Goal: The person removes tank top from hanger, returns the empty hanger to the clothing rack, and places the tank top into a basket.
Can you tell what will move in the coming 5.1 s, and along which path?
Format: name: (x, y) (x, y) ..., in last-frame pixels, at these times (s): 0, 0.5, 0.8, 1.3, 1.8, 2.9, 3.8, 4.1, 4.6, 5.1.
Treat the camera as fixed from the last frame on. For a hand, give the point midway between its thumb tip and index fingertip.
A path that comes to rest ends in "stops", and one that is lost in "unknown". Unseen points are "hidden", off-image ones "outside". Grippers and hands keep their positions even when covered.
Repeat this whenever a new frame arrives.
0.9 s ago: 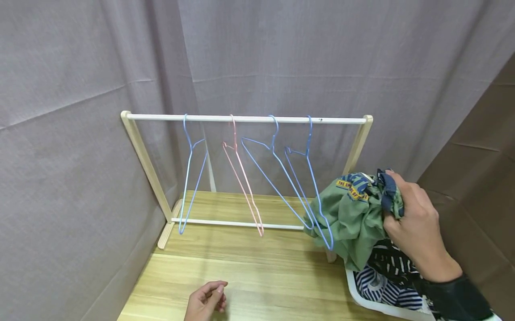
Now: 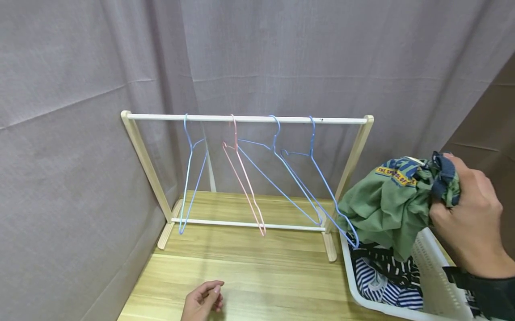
green tank top with navy trim: (397, 203) (408, 205) (407, 205) (400, 212) (391, 221) (376, 228) (367, 238) stops
right hand: (451, 172) (464, 174) (465, 178) (452, 188) (433, 201) (397, 221) (378, 237) (373, 239) (370, 243) (368, 242)

